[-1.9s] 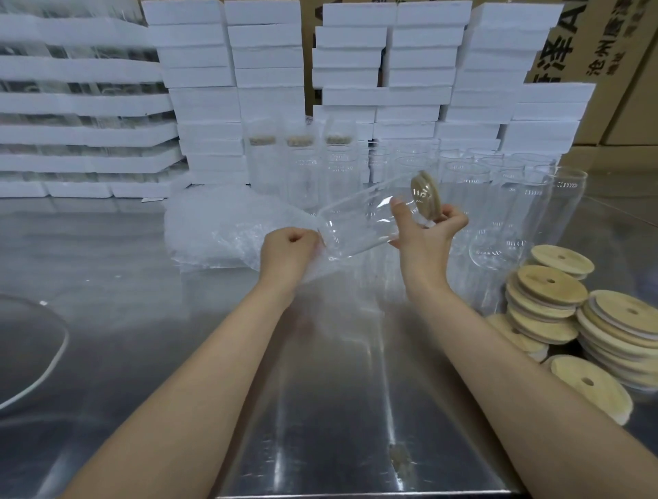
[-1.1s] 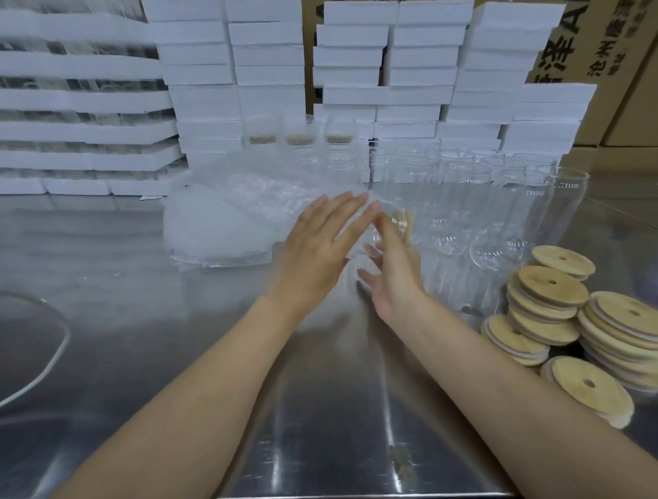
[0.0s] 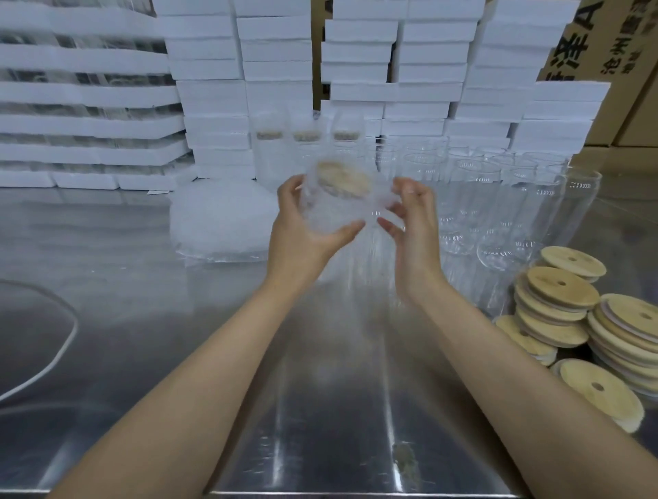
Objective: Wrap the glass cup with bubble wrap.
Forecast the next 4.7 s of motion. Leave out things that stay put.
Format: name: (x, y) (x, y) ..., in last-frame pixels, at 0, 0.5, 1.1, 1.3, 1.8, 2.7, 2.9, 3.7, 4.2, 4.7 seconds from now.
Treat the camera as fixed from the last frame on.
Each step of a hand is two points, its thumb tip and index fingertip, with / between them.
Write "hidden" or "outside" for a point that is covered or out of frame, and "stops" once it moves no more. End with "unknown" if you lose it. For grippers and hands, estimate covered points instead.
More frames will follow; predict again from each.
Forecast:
glass cup with wooden lid: (337, 211) (344, 230) (350, 225) (332, 207) (351, 211) (354, 227) (351, 230) (298, 194) (279, 193) (209, 188)
bubble wrap bag: (337, 218) (346, 230) (351, 223) (330, 197) (351, 195) (350, 221) (347, 223) (298, 184) (279, 179) (202, 168)
left hand: (366, 219)/(315, 180) (347, 195)/(339, 187) (360, 240)/(339, 203) (339, 212)/(323, 184) (359, 219)/(343, 185) (311, 253)/(316, 264) (305, 187)/(329, 213) (330, 214)/(282, 188) (321, 208)/(254, 193) (257, 188)/(178, 200)
right hand: (398, 179)/(389, 180) (367, 215)/(374, 206) (399, 195)/(382, 204) (377, 232)/(367, 237) (325, 256)/(359, 193) (336, 262)/(361, 208) (381, 201)/(385, 183) (397, 214)/(379, 216) (358, 220)/(383, 203) (292, 237)/(286, 209)

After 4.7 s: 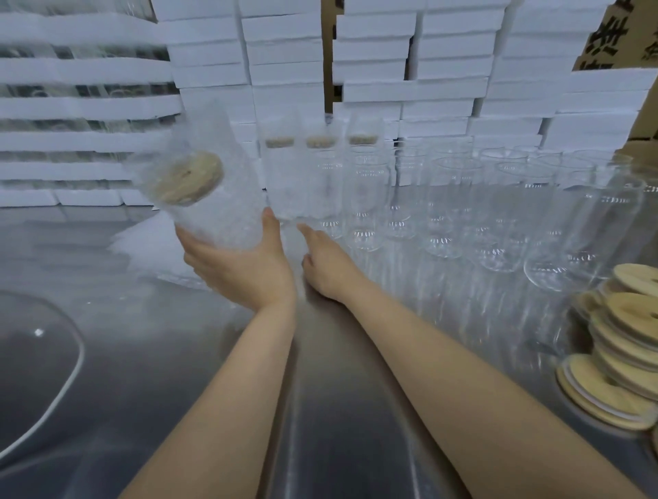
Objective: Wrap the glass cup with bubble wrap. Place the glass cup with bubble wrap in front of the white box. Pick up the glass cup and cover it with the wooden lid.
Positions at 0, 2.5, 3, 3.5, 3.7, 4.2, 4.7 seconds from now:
glass cup with wooden lid: (214, 208) (286, 192) stops
bubble wrap bag: (206, 185) (285, 184) stops
clear glass cup: (366, 204) (366, 204) (366, 204) (366, 204) (366, 204) (372, 201) (369, 226)

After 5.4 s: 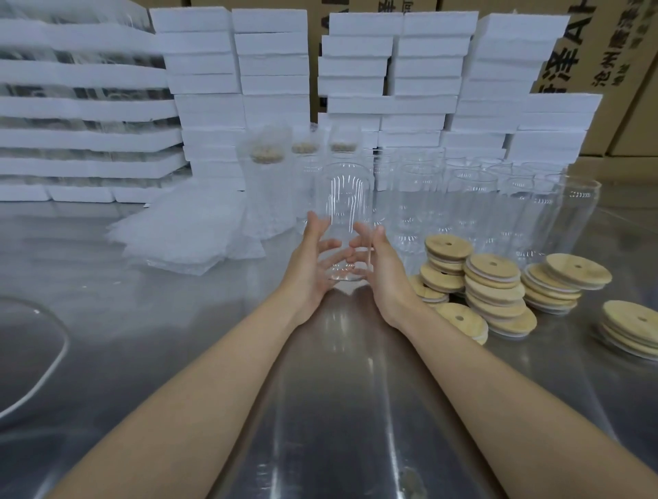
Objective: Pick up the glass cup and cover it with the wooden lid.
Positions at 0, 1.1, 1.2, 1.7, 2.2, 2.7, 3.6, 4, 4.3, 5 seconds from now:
clear glass cup: (344, 221) (348, 223) (348, 224) (332, 244) (356, 216) (366, 231) (365, 238) (380, 211) (376, 213) (356, 234)
bubble wrap bag: hidden hidden hidden hidden (183, 223) (190, 219) (260, 236) (281, 250) (282, 259) (269, 254)
left hand: (315, 209)/(336, 214) (312, 214)/(338, 219) (310, 215)/(334, 218) (303, 220)/(324, 229) (287, 222)/(310, 235) (223, 234)/(197, 210) (327, 242)/(311, 226) (314, 243)/(315, 248) (327, 246)/(319, 247) (364, 269)/(334, 223)
right hand: (374, 226)/(350, 224) (360, 225)/(353, 223) (354, 230)/(361, 221) (322, 274)/(350, 214) (359, 211)/(358, 211) (388, 216)/(340, 228) (392, 214)/(348, 233) (399, 205)/(381, 199) (383, 209)/(404, 198) (363, 232)/(377, 198)

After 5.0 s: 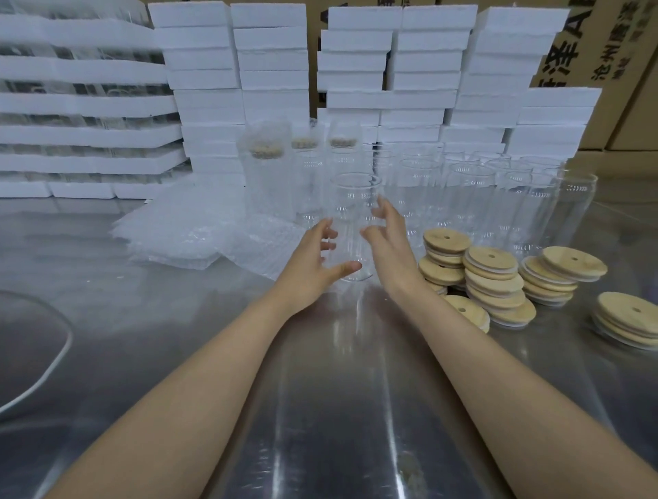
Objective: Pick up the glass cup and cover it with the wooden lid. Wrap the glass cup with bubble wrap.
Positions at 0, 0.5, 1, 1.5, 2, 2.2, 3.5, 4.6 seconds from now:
clear glass cup: (356, 228) (363, 227) (365, 229) (369, 232) (362, 237) (362, 238) (374, 220) (355, 220)
round wooden lid: (447, 240) (434, 233) (421, 226) (373, 181) (362, 182) (363, 184) (428, 192) (414, 212)
bubble wrap bag: (269, 247) (269, 247) (269, 247) (269, 247) (269, 247) (269, 247) (318, 271) (323, 224)
left hand: (363, 262)/(334, 217) (366, 260)/(334, 212) (367, 263)/(339, 216) (374, 273)/(351, 218) (370, 265)/(351, 227) (371, 267)/(350, 225) (304, 217)/(310, 223) (341, 257)/(336, 180)
right hand: (362, 226)/(376, 192) (425, 241)/(423, 227) (429, 209)/(417, 213) (381, 189)/(374, 181) (349, 204)/(347, 182) (349, 206)/(346, 185) (389, 192)/(432, 188) (382, 191)/(406, 206)

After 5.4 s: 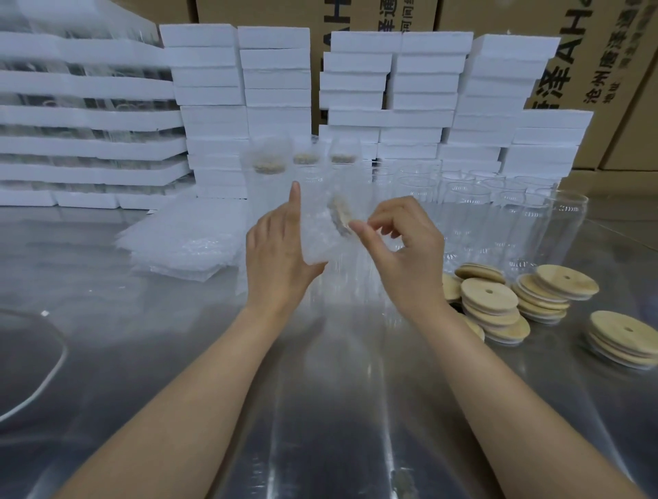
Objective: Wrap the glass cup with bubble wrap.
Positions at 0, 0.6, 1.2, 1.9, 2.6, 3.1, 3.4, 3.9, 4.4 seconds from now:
clear glass cup: (308, 231) (328, 237) (337, 249) (335, 247) (263, 210) (272, 210) (274, 211) (275, 217) (275, 217)
round wooden lid: (342, 216) (325, 192) (337, 202) (338, 201) (257, 180) (269, 175) (274, 176) stops
bubble wrap bag: (314, 226) (325, 227) (337, 236) (334, 235) (262, 199) (269, 200) (270, 201) (272, 207) (272, 207)
left hand: (328, 257)/(287, 181) (336, 244)/(331, 224) (293, 268)/(296, 279) (293, 275)/(295, 281) (299, 230)/(250, 210) (298, 222)/(253, 205) (294, 214)/(254, 206) (328, 234)/(327, 240) (316, 232)/(313, 253)
right hand: (359, 219)/(369, 229) (350, 241)/(352, 222) (376, 277)/(366, 270) (368, 286)/(361, 268) (362, 272)/(350, 249) (351, 271)/(338, 256) (350, 273)/(336, 259) (335, 234)/(342, 223) (301, 221)/(338, 197)

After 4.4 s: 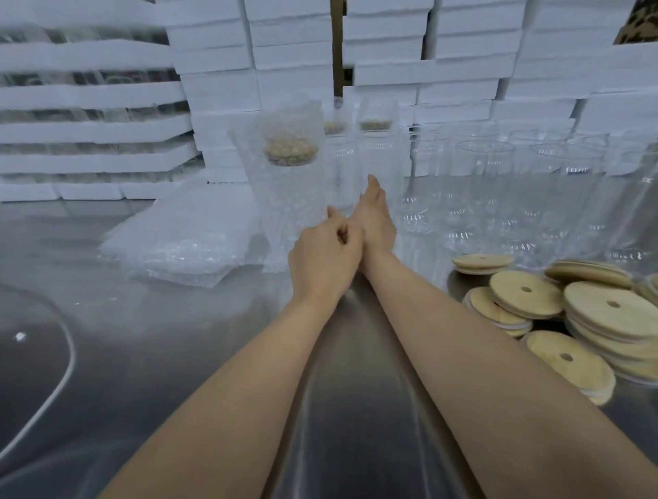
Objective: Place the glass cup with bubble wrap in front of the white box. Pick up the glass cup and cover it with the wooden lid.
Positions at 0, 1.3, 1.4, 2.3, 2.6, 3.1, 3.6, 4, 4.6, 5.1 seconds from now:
clear glass cup: (342, 183) (370, 235) (380, 229) (427, 217) (398, 213) (411, 220) (438, 231) (412, 251) (433, 231) (431, 229)
left hand: (349, 222)/(345, 249) (371, 222)/(350, 221) (355, 210)/(384, 219) (407, 242)/(385, 227) (417, 254)/(361, 221) (380, 231)/(410, 248) (364, 236)/(391, 241) (385, 246)/(387, 238) (351, 219)/(385, 237) (357, 207)/(386, 220)
right hand: (327, 206)/(372, 174) (417, 247)/(404, 231) (420, 240)/(402, 233) (433, 227)/(446, 201) (432, 239)/(416, 222) (423, 236)/(402, 234) (389, 276)/(441, 202) (388, 272)/(424, 205) (462, 208)/(376, 234) (409, 234)/(479, 192)

